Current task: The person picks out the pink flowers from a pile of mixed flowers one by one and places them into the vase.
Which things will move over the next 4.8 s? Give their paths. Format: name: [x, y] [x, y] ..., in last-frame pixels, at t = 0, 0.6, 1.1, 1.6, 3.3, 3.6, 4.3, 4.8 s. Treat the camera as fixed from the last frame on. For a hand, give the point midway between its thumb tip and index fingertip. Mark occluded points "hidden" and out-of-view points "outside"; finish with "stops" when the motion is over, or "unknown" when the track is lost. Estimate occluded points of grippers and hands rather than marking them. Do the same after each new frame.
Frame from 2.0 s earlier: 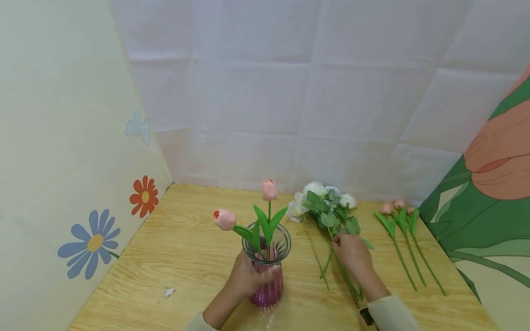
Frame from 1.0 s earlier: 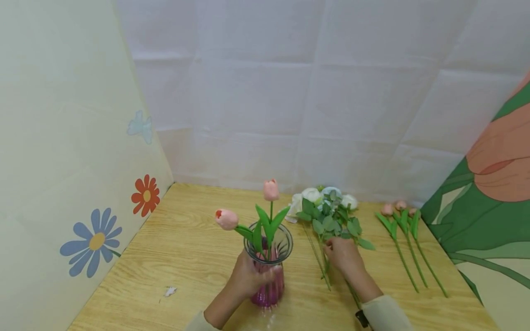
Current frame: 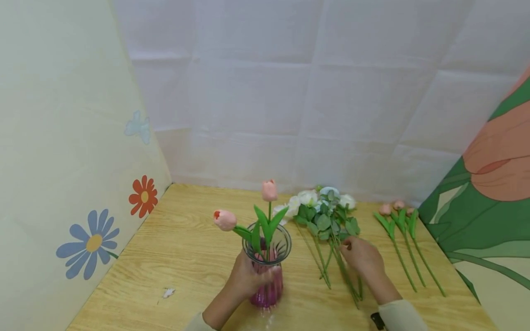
pink tulip with green leaves: [392, 236] [392, 236] [392, 236] [392, 236] hidden [399, 227] [389, 212] [381, 208]
right hand: [354, 245] [379, 245] [400, 248] [412, 254] unknown

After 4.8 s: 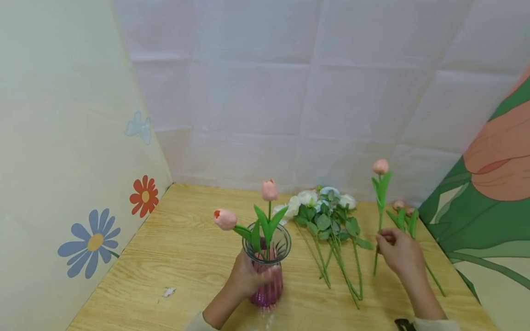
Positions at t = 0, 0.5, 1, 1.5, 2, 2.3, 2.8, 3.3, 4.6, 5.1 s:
pink tulip with green leaves: [381, 208] [373, 203] [366, 199] [360, 195] [354, 189] [349, 187] [342, 180] [336, 175] [301, 190] [288, 196]
right hand: [391, 233] [382, 232] [370, 229] [355, 225] [344, 223] [338, 221] [328, 214] [319, 210] [295, 223] [289, 226]

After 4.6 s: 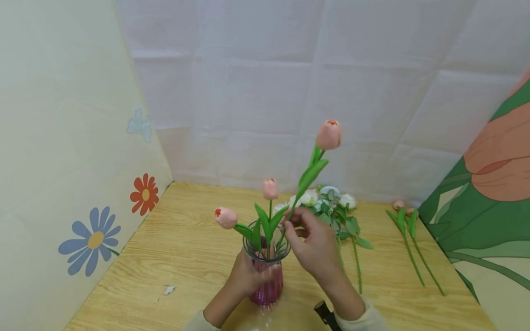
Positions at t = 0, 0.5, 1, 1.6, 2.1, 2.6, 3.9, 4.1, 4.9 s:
pink tulip with green leaves: [301, 189] [289, 195] [262, 232] stops
right hand: [296, 222] [290, 225] [290, 224] [294, 226] [299, 224] [308, 223] [333, 227] [339, 228] [363, 234]

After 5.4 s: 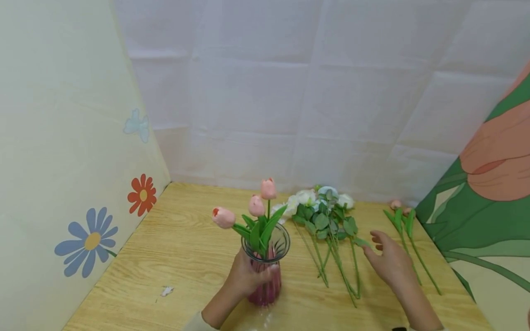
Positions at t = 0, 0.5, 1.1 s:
right hand: [378, 239] [392, 242] [402, 242]

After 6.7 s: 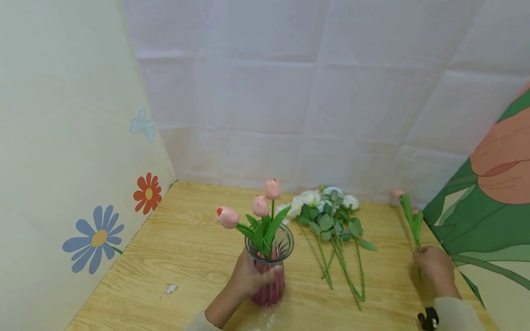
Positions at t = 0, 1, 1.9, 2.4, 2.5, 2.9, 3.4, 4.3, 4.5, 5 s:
pink tulip with green leaves: hidden hidden [415, 205] [412, 203] [408, 202] [395, 199] [386, 195] [372, 178] [370, 174] [362, 169]

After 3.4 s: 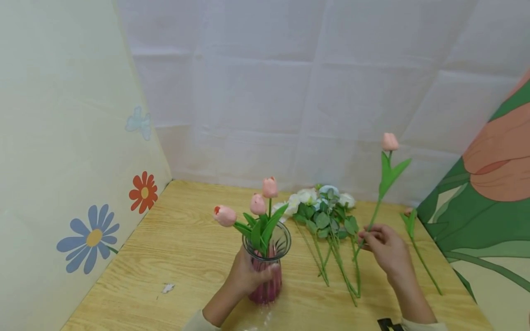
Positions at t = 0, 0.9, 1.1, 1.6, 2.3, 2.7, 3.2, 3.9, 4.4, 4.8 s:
pink tulip with green leaves: [382, 193] [368, 176] [366, 173] [358, 167] [340, 163] [332, 163] [320, 166] [312, 171] [301, 180] [291, 185]
right hand: [376, 231] [357, 220] [352, 219] [344, 216] [326, 215] [318, 216] [311, 219] [302, 222] [295, 229] [291, 230]

